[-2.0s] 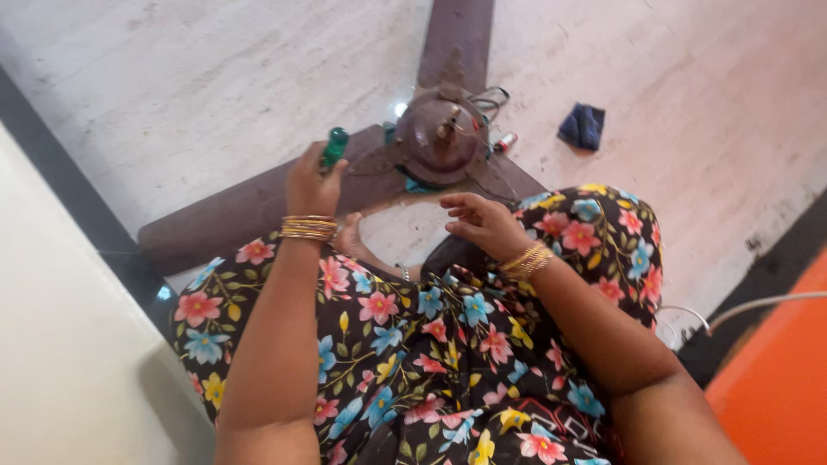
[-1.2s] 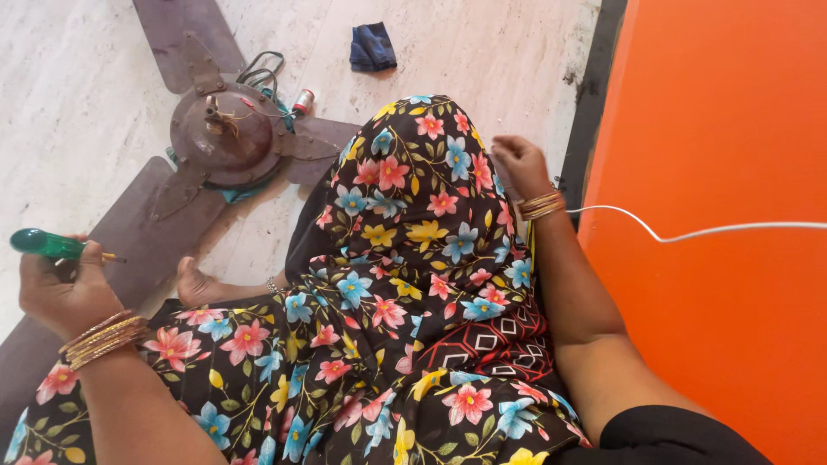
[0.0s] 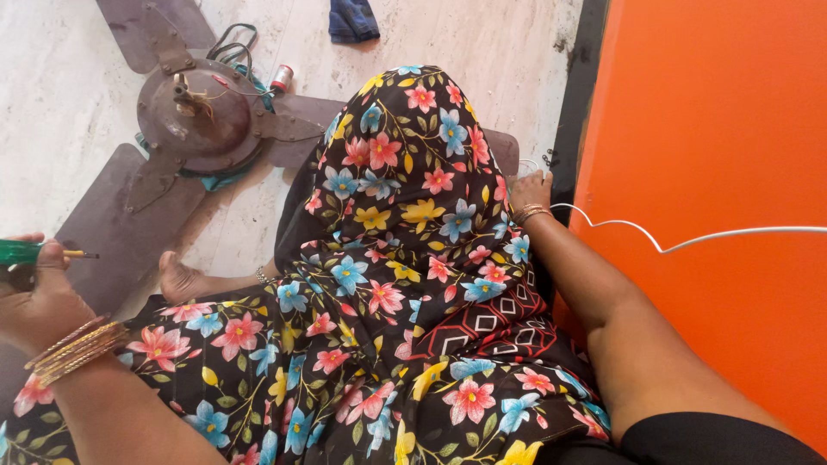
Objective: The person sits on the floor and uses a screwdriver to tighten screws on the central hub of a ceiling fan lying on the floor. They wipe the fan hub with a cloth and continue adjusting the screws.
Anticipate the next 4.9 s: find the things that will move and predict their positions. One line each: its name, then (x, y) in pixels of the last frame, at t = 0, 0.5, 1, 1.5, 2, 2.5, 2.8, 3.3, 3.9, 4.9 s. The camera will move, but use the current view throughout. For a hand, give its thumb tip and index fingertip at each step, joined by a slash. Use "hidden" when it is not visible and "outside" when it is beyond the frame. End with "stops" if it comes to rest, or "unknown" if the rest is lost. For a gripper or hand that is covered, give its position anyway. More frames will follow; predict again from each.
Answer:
green-handled screwdriver: (28, 253) (8, 267) (59, 258) (74, 224) (48, 166) (36, 169) (31, 173) (25, 172) (28, 170) (33, 167)
left hand: (57, 248)/(40, 243) (48, 260)/(26, 255) (98, 255)/(70, 257) (101, 229)/(75, 221) (81, 168)/(58, 162) (70, 166)/(47, 165) (60, 163)/(36, 169) (57, 160)/(35, 167) (60, 160)/(35, 163) (65, 156)/(41, 160)
right hand: (517, 188)/(522, 183) (510, 199)/(515, 194) (322, 135)/(313, 100) (182, 159)/(159, 145) (112, 110)/(95, 99) (103, 106)/(84, 95) (105, 107)/(87, 95) (103, 107)/(86, 98) (104, 108)/(87, 99) (108, 112)/(90, 105)

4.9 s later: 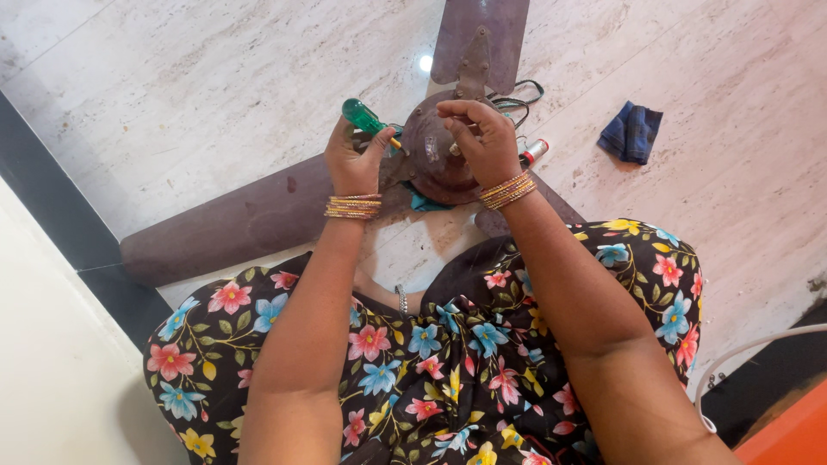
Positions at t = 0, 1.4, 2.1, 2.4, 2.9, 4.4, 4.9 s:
green-handled screwdriver: (370, 123) (386, 127) (414, 134) (411, 145) (410, 155) (433, 143) (431, 143)
left hand: (394, 129)/(376, 120) (407, 136)/(389, 129) (413, 149)/(411, 129) (413, 153)/(413, 132) (418, 157)/(418, 137) (422, 154)/(428, 131) (424, 155)/(428, 133)
right hand: (449, 121)/(442, 108) (425, 138)/(421, 94) (405, 148)/(415, 116) (415, 158)/(400, 129) (434, 159)/(406, 138) (417, 159)/(434, 123) (431, 164)/(430, 119)

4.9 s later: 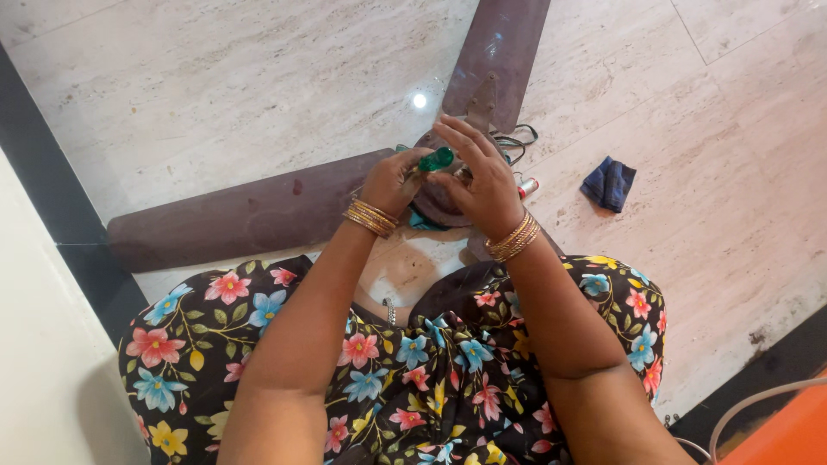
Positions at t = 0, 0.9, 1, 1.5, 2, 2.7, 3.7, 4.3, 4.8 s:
right hand: (440, 180)/(446, 138) (431, 171)/(457, 153) stops

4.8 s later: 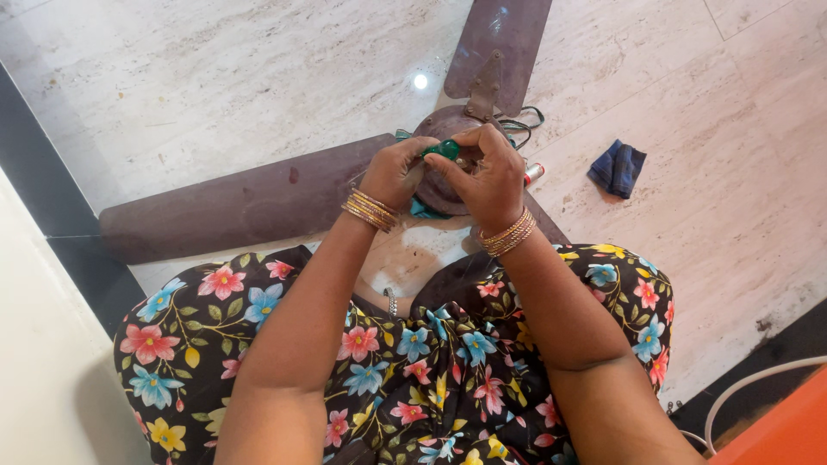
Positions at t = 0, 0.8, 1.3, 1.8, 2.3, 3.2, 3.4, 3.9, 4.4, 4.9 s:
right hand: (429, 158)/(461, 145) (426, 158)/(457, 145) (432, 162)/(437, 134) (437, 158)/(429, 130) (436, 165)/(435, 136) (434, 164)/(429, 138) (424, 160)/(438, 131) (438, 162)/(430, 137) (437, 164)/(425, 140) (436, 165)/(425, 142)

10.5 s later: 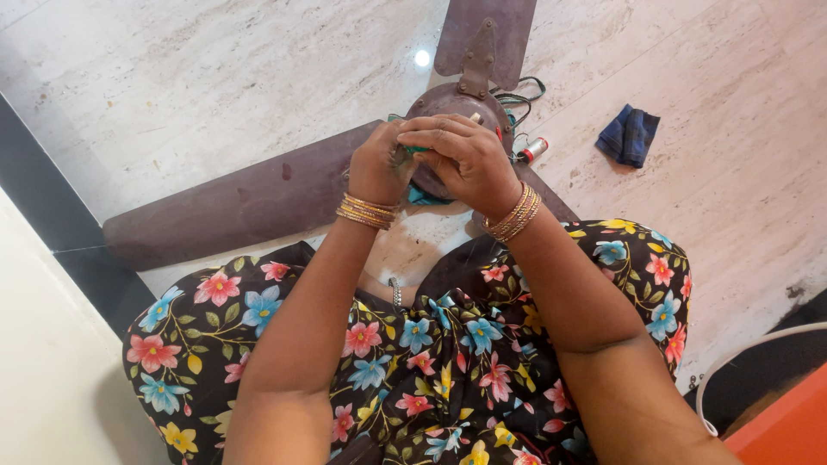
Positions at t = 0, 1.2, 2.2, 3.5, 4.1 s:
green-handled screwdriver: (413, 150) (415, 146) (412, 135) (425, 140) (426, 134)
right hand: (420, 152)/(403, 138) (429, 152)/(407, 128) (421, 154)/(418, 115) (409, 151)/(433, 119) (420, 162)/(435, 107)

